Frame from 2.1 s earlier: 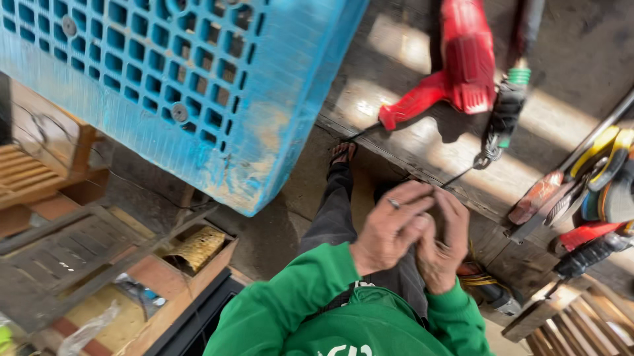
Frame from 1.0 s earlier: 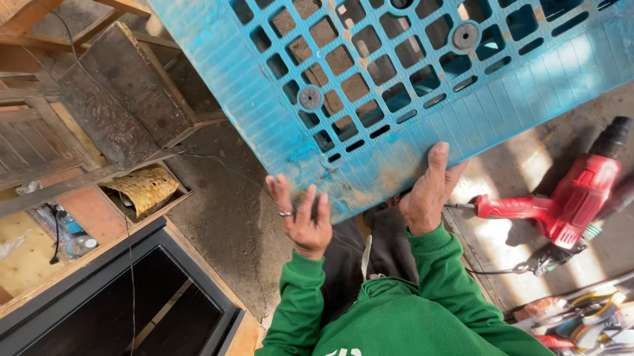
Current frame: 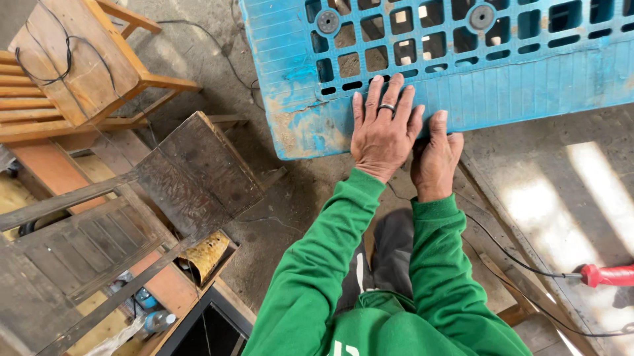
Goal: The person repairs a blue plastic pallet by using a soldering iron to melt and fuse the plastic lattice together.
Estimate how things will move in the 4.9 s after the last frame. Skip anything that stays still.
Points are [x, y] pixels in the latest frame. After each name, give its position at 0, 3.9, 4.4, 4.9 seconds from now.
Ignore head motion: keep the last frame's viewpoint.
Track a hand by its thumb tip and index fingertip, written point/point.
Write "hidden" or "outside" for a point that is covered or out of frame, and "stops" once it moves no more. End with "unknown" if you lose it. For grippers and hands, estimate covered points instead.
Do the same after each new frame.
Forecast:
blue plastic lattice pallet: [436, 49] hidden hidden outside
left hand: [421, 108]/[411, 88] [425, 135]/[417, 104] [502, 157]/[517, 114] [569, 140]/[604, 112]

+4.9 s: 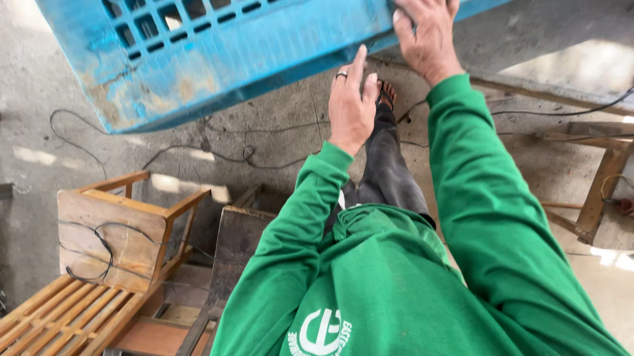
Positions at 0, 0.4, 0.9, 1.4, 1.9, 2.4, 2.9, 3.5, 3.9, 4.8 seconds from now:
blue plastic lattice pallet: [238, 40] outside outside outside outside stops
left hand: [374, 76]/[363, 45] outside outside outside outside outside outside/[623, 47] outside outside outside
right hand: [397, 14]/outside outside outside outside outside outside outside outside outside outside

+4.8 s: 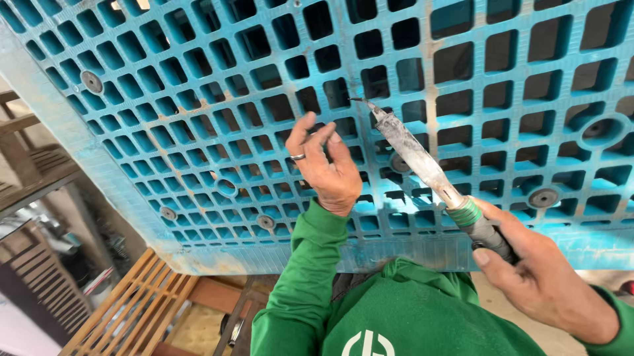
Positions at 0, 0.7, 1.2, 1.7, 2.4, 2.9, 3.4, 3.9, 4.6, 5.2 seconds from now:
soldering iron with green and black handle: [464, 212] [281, 199] [234, 208] [244, 210] [253, 193] [254, 180] [256, 177] [260, 177] [250, 181] [254, 176]
left hand: [333, 135]/[329, 125] [279, 238]/[296, 203] [256, 237]/[263, 233] [258, 231]/[280, 231] [275, 214]/[293, 215] [279, 210]/[292, 212] [279, 207]/[295, 209] [282, 206]/[300, 210] [270, 211]/[288, 212] [275, 209]/[292, 205]
right hand: [476, 257]/[469, 202] [295, 239]/[311, 217] [366, 157]/[364, 132] [369, 99]/[367, 68] [388, 105]/[389, 79] [390, 102]/[389, 74] [394, 104]/[393, 76] [394, 103]/[392, 74] [398, 99]/[394, 69] [400, 98]/[399, 70]

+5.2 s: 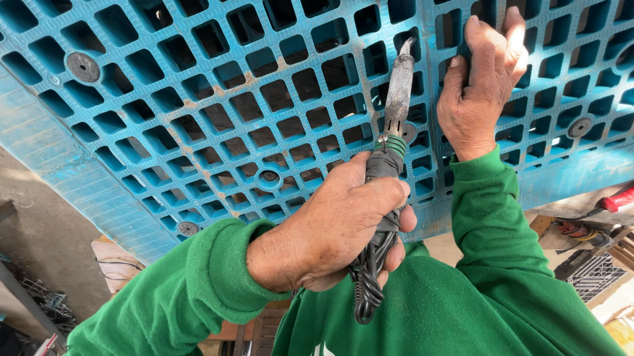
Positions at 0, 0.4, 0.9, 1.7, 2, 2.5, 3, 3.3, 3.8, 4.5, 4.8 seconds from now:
left hand: [403, 186]/[401, 182] [403, 178]/[398, 180] [405, 173]/[400, 176] [393, 170]/[400, 185] [391, 180]/[397, 189] [384, 184]/[393, 187] [383, 185]/[388, 183] [393, 185]/[392, 181] [398, 182]/[398, 178] [399, 178]/[397, 173] [395, 176]/[401, 172]
right hand: [461, 61]/[468, 27] [460, 60]/[466, 27] [447, 59]/[470, 19] [418, 99]/[442, 59] [419, 98]/[445, 58] [419, 99]/[444, 61] [415, 98]/[441, 59] [415, 100]/[442, 59] [417, 98]/[443, 56] [417, 94]/[444, 52] [414, 93]/[442, 51]

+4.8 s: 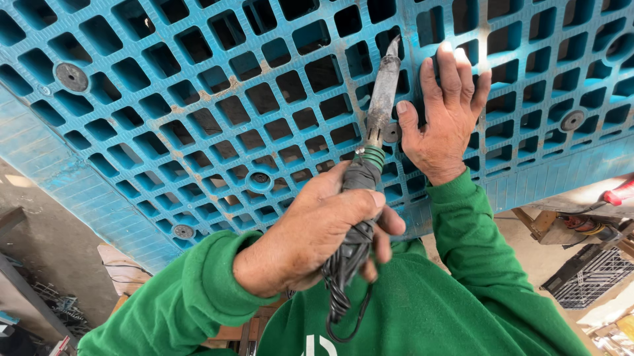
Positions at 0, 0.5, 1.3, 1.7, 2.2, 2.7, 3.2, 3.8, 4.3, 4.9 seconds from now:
soldering iron with green and black handle: [371, 156] [331, 127] [331, 114] [334, 118] [342, 109] [342, 106] [349, 107] [336, 114] [337, 104] [347, 104]
left hand: [375, 193]/[383, 186] [326, 180]/[309, 132] [309, 171]/[307, 101] [309, 171]/[310, 107] [318, 170]/[324, 92] [316, 163]/[316, 90] [322, 159]/[322, 96] [313, 167]/[314, 104] [314, 158]/[311, 91] [320, 159]/[327, 87]

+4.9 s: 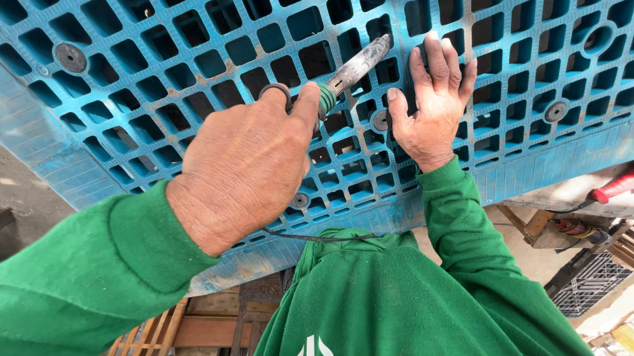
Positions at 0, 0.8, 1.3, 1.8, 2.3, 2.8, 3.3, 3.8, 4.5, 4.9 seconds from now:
soldering iron with green and black handle: [323, 97] [323, 106] [325, 110] [343, 111] [416, 153] [478, 131] [481, 104] [483, 91] [525, 89] [531, 126]
left hand: [298, 152]/[303, 80] [307, 158]/[302, 95] [305, 160]/[303, 100] [325, 166]/[328, 89] [415, 188]/[404, 144] [352, 61]/[316, 28] [354, 53]/[319, 21] [356, 54]/[320, 20] [351, 38]/[331, 4] [363, 30]/[356, 5]
right hand: [392, 93]/[415, 52] [391, 93]/[411, 53] [390, 90]/[413, 52] [392, 92]/[409, 55] [422, 180]/[380, 152] [460, 158]/[487, 111] [475, 133]/[491, 72] [477, 119]/[492, 59] [520, 117]/[533, 57] [505, 136]/[518, 119]

